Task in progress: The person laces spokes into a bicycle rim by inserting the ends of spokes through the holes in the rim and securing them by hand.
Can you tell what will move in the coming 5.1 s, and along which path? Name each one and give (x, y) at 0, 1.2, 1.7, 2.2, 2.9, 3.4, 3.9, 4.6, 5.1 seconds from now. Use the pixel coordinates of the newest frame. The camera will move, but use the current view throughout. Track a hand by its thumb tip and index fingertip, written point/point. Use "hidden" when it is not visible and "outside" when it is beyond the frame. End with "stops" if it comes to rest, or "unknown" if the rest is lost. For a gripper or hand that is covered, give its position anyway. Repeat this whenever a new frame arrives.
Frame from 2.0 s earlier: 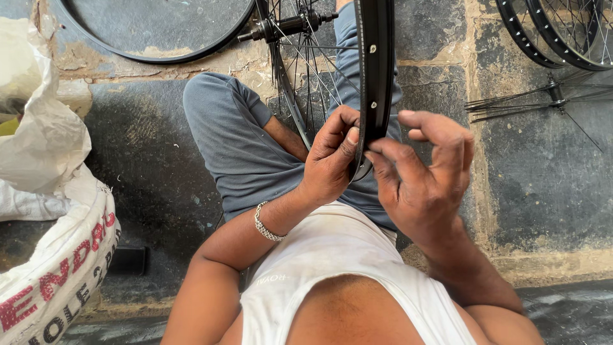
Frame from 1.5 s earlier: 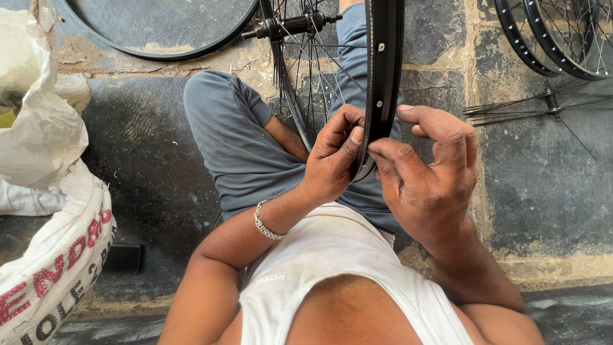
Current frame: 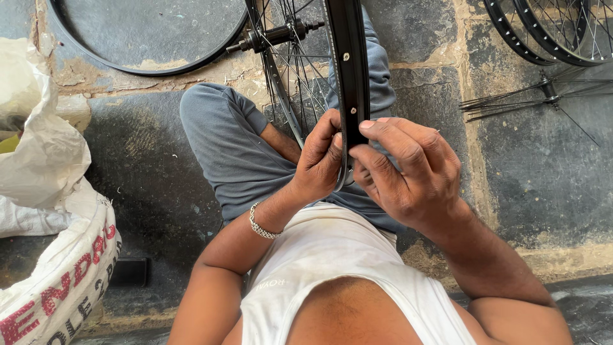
black bicycle wheel with hub and partly laced spokes: (321, 67) (319, 69) (314, 69) (316, 70) (317, 100) (309, 100) (317, 95) (318, 71) (346, 45)
left hand: (343, 137)/(352, 136) (337, 143)/(350, 141) (329, 141)/(350, 132) (332, 139)/(340, 128) (290, 148)/(307, 148) (287, 149)/(292, 143) (325, 154)/(346, 144) (359, 88)/(374, 73) (280, 69)/(273, 70)
right hand: (351, 145)/(353, 140) (347, 151)/(355, 140) (344, 158)/(352, 141) (342, 164)/(352, 148) (426, 178)/(431, 176) (413, 189)/(420, 187) (431, 172)/(425, 171) (381, 141)/(373, 130) (371, 148)/(358, 153)

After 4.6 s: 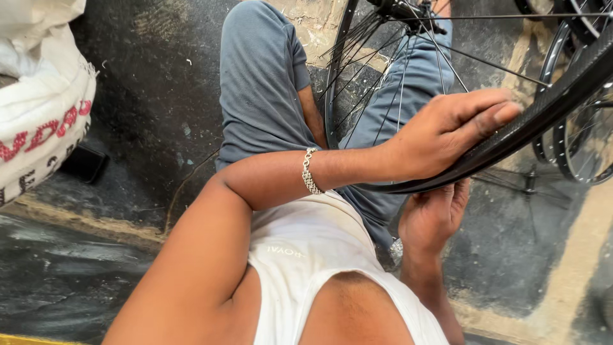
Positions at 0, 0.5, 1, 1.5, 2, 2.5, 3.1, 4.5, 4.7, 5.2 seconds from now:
black bicycle wheel with hub and partly laced spokes: (450, 77) (462, 67) (467, 84) (471, 89) (467, 93) (465, 93) (469, 101) (483, 119) (487, 126) (466, 105)
left hand: (518, 114)/(524, 107) (361, 51)/(352, 49) (394, 82)/(383, 100) (400, 83)/(403, 98) (383, 35)/(381, 35) (385, 39)/(389, 34) (387, 56)/(390, 50) (424, 167)/(430, 167) (438, 184)/(445, 185) (433, 160)/(446, 163)
right hand: (455, 167)/(449, 154) (452, 170)/(432, 168) (433, 146)/(422, 153) (393, 152)/(386, 146) (393, 151)/(387, 147) (394, 151)/(389, 146) (403, 145)/(396, 141) (425, 151)/(432, 150) (471, 162)/(468, 166) (483, 138)/(487, 141)

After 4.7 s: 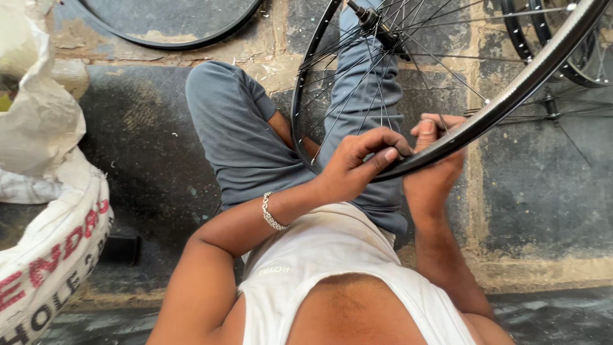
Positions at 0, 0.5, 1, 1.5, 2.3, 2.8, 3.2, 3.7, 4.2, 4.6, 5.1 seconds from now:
black bicycle wheel with hub and partly laced spokes: (421, 77) (378, 69) (378, 75) (369, 76) (369, 74) (367, 68) (367, 65) (366, 67) (368, 55) (366, 41) (366, 39)
small silver spoke nipple: hidden hidden (401, 151) (386, 155) hidden hidden hidden hidden hidden hidden hidden
left hand: (394, 152)/(403, 150) (374, 132)/(392, 130) (364, 132)/(373, 136) (359, 131)/(366, 133) (362, 134)/(368, 135) (360, 135)/(369, 137) (363, 143)/(376, 141) (361, 141)/(368, 145) (355, 138)/(357, 137) (342, 145)/(358, 135) (340, 146)/(352, 133)
right hand: (424, 117)/(425, 121) (405, 95)/(409, 97) (406, 155)/(400, 142) (384, 161)/(397, 155) (368, 156)/(380, 147) (368, 156)/(374, 148) (368, 161)/(377, 151) (374, 156)/(377, 153) (368, 154)/(378, 154) (369, 159)/(374, 142) (368, 161)/(379, 143)

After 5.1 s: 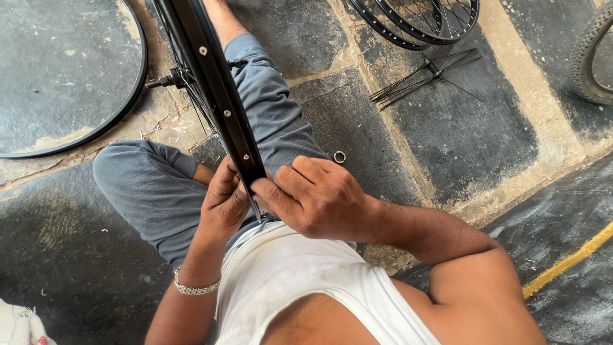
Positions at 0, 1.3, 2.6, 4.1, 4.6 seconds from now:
black bicycle wheel with hub and partly laced spokes: (211, 88) (214, 90) (216, 105) (239, 105) (242, 104)
left hand: (246, 183)/(254, 166) (243, 182)/(257, 171) (254, 168)/(266, 169) (265, 172)/(259, 153) (269, 164)/(285, 161)
right hand: (259, 194)/(259, 174) (259, 192)/(262, 178) (346, 136)/(346, 127) (300, 158)/(299, 145) (314, 160)/(312, 156)

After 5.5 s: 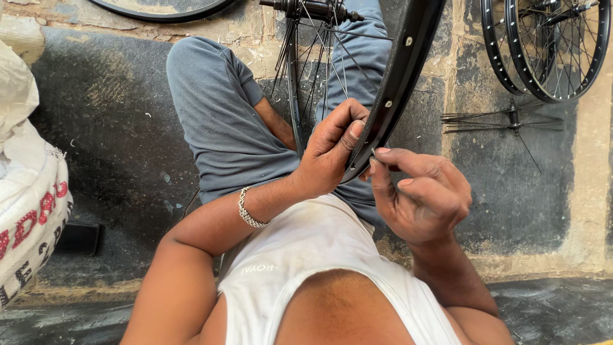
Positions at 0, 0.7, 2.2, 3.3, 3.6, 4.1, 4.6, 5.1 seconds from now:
black bicycle wheel with hub and partly laced spokes: (359, 62) (348, 57) (360, 42) (360, 45) (359, 44) (362, 51) stops
left hand: (358, 124)/(366, 131) (355, 125)/(367, 132) (342, 136)/(344, 138) (341, 144)/(343, 141) (348, 151)/(345, 142) (347, 137)/(352, 140) (350, 147)/(359, 143) (351, 147)/(365, 144)
right hand: (372, 158)/(412, 180) (358, 148)/(381, 156) (348, 165)/(358, 147) (354, 168)/(358, 154) (351, 173)/(358, 152) (359, 175)/(363, 155) (362, 173)/(367, 168) (371, 162)/(374, 154)

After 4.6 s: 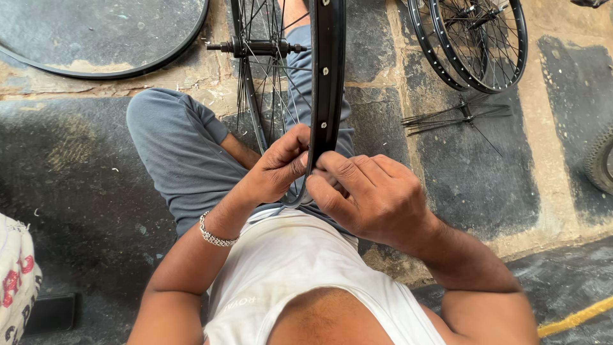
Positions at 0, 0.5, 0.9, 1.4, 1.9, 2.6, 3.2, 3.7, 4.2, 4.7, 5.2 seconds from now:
black bicycle wheel with hub and partly laced spokes: (292, 77) (294, 75) (298, 77) (292, 74) (282, 76) (279, 75) (276, 73) (278, 73) (275, 70) (271, 75) (267, 75)
left hand: (309, 158)/(318, 154) (311, 159)/(325, 153) (314, 160)/(327, 156) (303, 154)/(314, 152) (306, 158)/(312, 146) (304, 154)/(312, 135) (291, 155)/(305, 130) (295, 158)/(302, 122) (296, 154)/(302, 128) (290, 157)/(298, 131) (282, 155)/(283, 124)
right hand: (318, 180)/(317, 174) (325, 169)/(324, 160) (321, 168)/(328, 154) (320, 165)/(328, 151) (321, 166)/(330, 152) (322, 165)/(326, 145) (324, 166)/(327, 149) (325, 170)/(327, 160) (324, 163)/(331, 149) (323, 169)/(326, 153) (323, 168)/(325, 151)

